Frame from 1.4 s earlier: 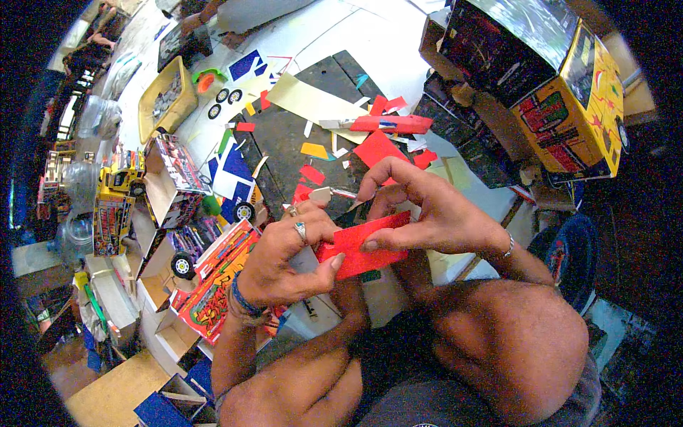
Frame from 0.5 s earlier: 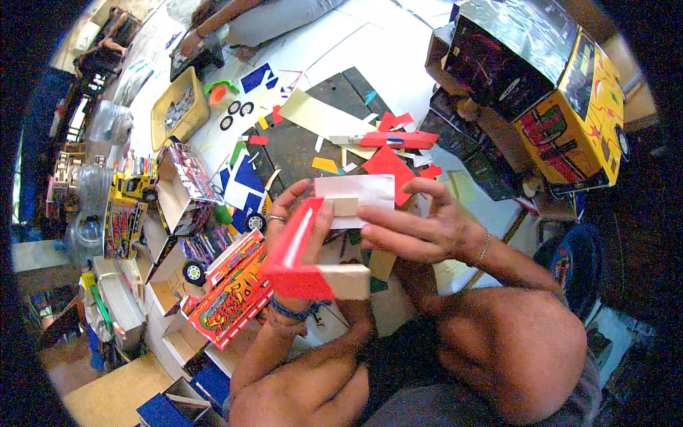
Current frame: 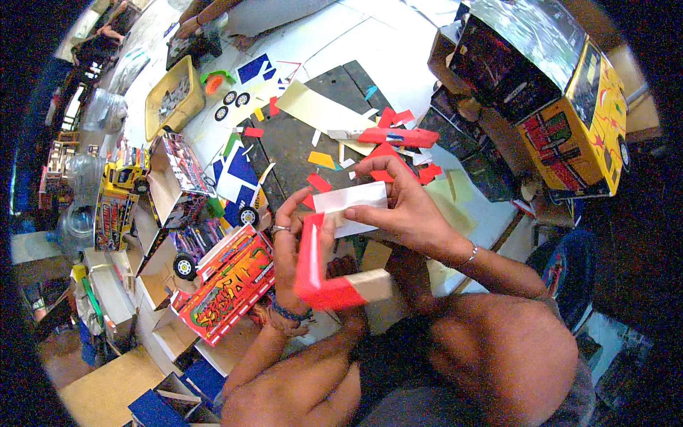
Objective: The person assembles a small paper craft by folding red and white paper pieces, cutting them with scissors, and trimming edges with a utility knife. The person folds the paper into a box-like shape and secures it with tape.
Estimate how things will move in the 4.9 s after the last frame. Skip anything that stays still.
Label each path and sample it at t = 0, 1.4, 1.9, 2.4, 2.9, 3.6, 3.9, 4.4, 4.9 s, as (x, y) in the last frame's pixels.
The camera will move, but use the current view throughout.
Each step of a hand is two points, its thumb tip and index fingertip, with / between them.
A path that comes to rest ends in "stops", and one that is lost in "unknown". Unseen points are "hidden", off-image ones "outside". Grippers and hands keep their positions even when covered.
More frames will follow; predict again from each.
red and white U-shaped wooden frame: (309, 262) (322, 263) (313, 266) (308, 263) (308, 262) (308, 259) (307, 258) (262, 230) (307, 212)
red sticker sheet with white back: (351, 207) (335, 203) (332, 207) (330, 207) (330, 206) (329, 205) (329, 204) (323, 204) (337, 210)
red utility knife: (388, 137) (420, 148) (397, 215) (392, 215) (391, 213) (396, 208) (400, 209) (409, 196) (392, 214)
left hand: (338, 223)/(305, 191) (320, 247)/(330, 214) (323, 250)/(332, 219) (326, 251)/(333, 219) (326, 250)/(333, 217) (326, 247)/(333, 215) (325, 245)/(332, 214) (284, 220)/(280, 210) (332, 196)/(338, 180)
right hand: (349, 215)/(357, 170) (434, 159)/(415, 148) (423, 244)/(382, 214) (412, 243)/(373, 217) (412, 243)/(371, 215) (423, 240)/(376, 210) (428, 239)/(380, 211) (434, 228)/(409, 191) (426, 234)/(387, 212)

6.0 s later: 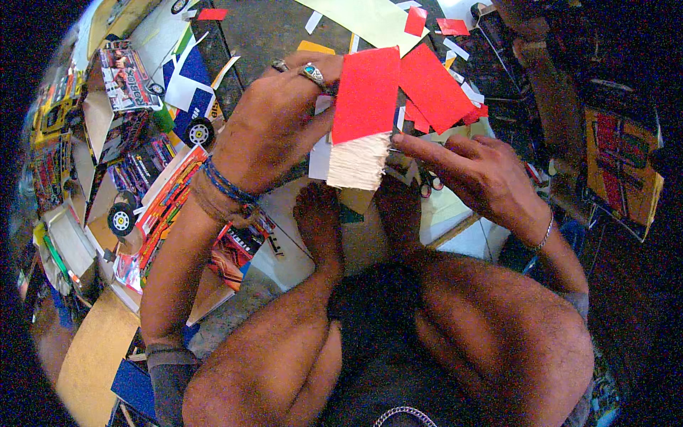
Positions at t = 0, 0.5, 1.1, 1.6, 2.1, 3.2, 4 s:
red and white U-shaped wooden frame: (365, 101) (351, 90) (344, 66) (197, 38) (163, 122) (183, 210) (425, 262)
red sticker sheet with white back: (321, 149) (330, 146) (340, 143) (296, 129) (331, 138) (328, 98) (446, 119)
red utility knife: hidden hidden (450, 138) (370, 34) (375, 40) stops
left hand: (339, 114)/(355, 72) (327, 107)/(350, 76) (339, 108)/(350, 82) (259, 62)/(248, 39) (273, 76)/(259, 64) (249, 78)/(247, 53) (337, 199)/(298, 63)
right hand: (447, 170)/(403, 138) (452, 175)/(400, 141) (477, 161)/(443, 120) (363, 58)/(363, 30) (367, 158)/(356, 135) (354, 172)/(347, 91) (447, 143)/(444, 97)

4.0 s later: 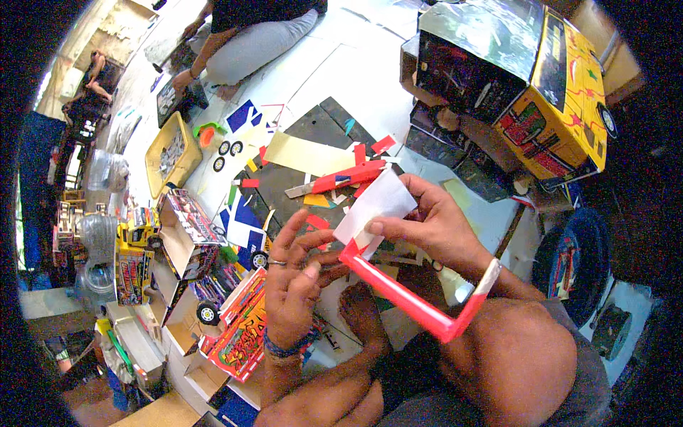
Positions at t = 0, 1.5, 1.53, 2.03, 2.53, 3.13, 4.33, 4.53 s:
red and white U-shaped wooden frame: (397, 294) (379, 324) (380, 324) (383, 323) (383, 323) (390, 323) (366, 328) (366, 329)
red sticker sheet with white back: (375, 211) (364, 241) (364, 242) (371, 244) (370, 247) (368, 239) stops
left hand: (327, 266)/(300, 211) (360, 261)/(343, 235) (360, 261)/(344, 236) (360, 261)/(346, 235) (359, 262)/(342, 235) (365, 262)/(352, 238) (361, 268)/(351, 249) (359, 267)/(349, 249)
right hand: (374, 223)/(374, 200) (379, 243)/(376, 227) (379, 244)/(376, 228) (380, 255)/(376, 230) (384, 255)/(373, 232) (383, 241)/(377, 225) stops

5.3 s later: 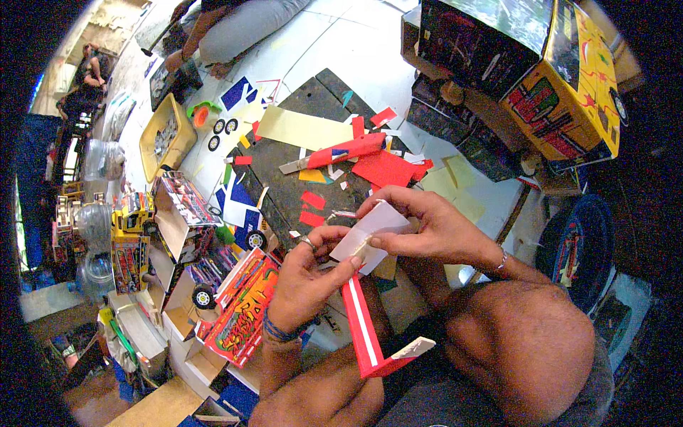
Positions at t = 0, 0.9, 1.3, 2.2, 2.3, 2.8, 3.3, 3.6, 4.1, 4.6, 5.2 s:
red and white U-shaped wooden frame: (362, 323) (268, 237) (219, 236) (241, 227) (235, 223) (253, 207) (314, 287) (291, 282) (300, 287) (296, 278) (321, 290)
red sticker sheet with white back: (370, 234) (342, 226) (299, 232) (342, 225) (344, 225) (370, 221) (362, 223) (359, 224) (367, 227) (366, 239) (378, 241)
black-handled scissors: hidden hidden (437, 232) (442, 234) (451, 235) (481, 216) (412, 193) (453, 164) (390, 189) (463, 160) (397, 197)
left hand: (356, 259)/(349, 232) (311, 229)/(296, 210) (272, 232)/(264, 217) (317, 212)/(306, 193) (320, 212)/(308, 192) (347, 208)/(330, 187) (337, 211)/(309, 199) (332, 216)/(303, 202) (347, 225)/(322, 209) (350, 231)/(325, 214) (358, 237)/(334, 210)
right hand: (378, 242)/(366, 216) (354, 229)/(352, 196) (438, 229)/(444, 226) (445, 246)/(457, 240) (453, 250)/(463, 247) (485, 238)/(464, 234) (404, 224)/(423, 187) (439, 193)/(453, 168) (391, 234)/(405, 175) (426, 191)/(440, 160) (408, 236)/(421, 179)

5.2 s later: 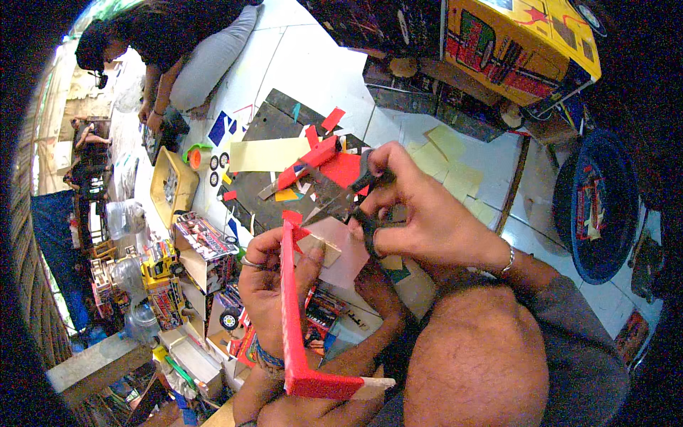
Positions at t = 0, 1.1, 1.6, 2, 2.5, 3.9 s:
red and white U-shaped wooden frame: (291, 304) (207, 261) (195, 257) (192, 245) (199, 223) (205, 224)
red sticker sheet with white back: (336, 250) (333, 225) (344, 228) (347, 231) stops
black-handled scissors: (347, 203) (440, 265) (423, 275) (421, 270) stops
left hand: (316, 250)/(291, 231) (298, 228)/(288, 206) (310, 227)/(298, 205) (317, 228)/(301, 205) (317, 228)/(297, 207) (317, 229)/(303, 205)
right hand: (367, 238)/(370, 177) (450, 317)/(457, 281) (437, 333)/(455, 292) (430, 322)/(456, 288) (433, 315)/(458, 286) (436, 326)/(462, 290)

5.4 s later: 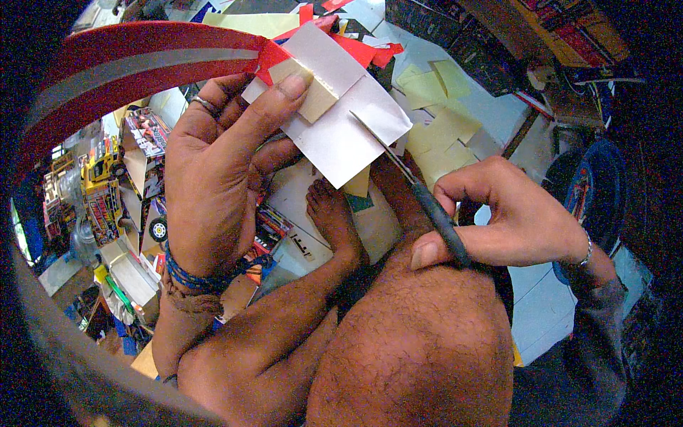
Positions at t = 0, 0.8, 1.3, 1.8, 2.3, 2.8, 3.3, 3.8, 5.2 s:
red and white U-shaped wooden frame: (133, 66) (149, 47) (150, 51) (149, 53) (151, 49) (153, 48) (156, 46) (150, 70) (168, 51)
red sticker sheet with white back: (331, 105) (336, 110) (344, 113) (342, 113) (338, 113) (340, 114) (342, 115) (336, 114) (344, 127)
black-handled scissors: (412, 181) (414, 183) (410, 177) (412, 178) (411, 178) (412, 179) (414, 180) (428, 184) (440, 77)
left hand: (287, 91)/(277, 65) (304, 88)/(277, 77) (303, 91)/(289, 70) (302, 91)/(289, 72) (298, 91)/(288, 74) (308, 95)/(288, 79) (302, 92)/(293, 75) (291, 95)/(281, 78) (295, 102)/(296, 87)
right hand: (418, 259)/(463, 237) (418, 256)/(461, 237) (420, 253)/(455, 233) (414, 251)/(461, 234) (415, 247)/(460, 233) (414, 251)/(461, 235) (421, 252)/(463, 236) (431, 251)/(451, 220) (384, 129)/(406, 69)

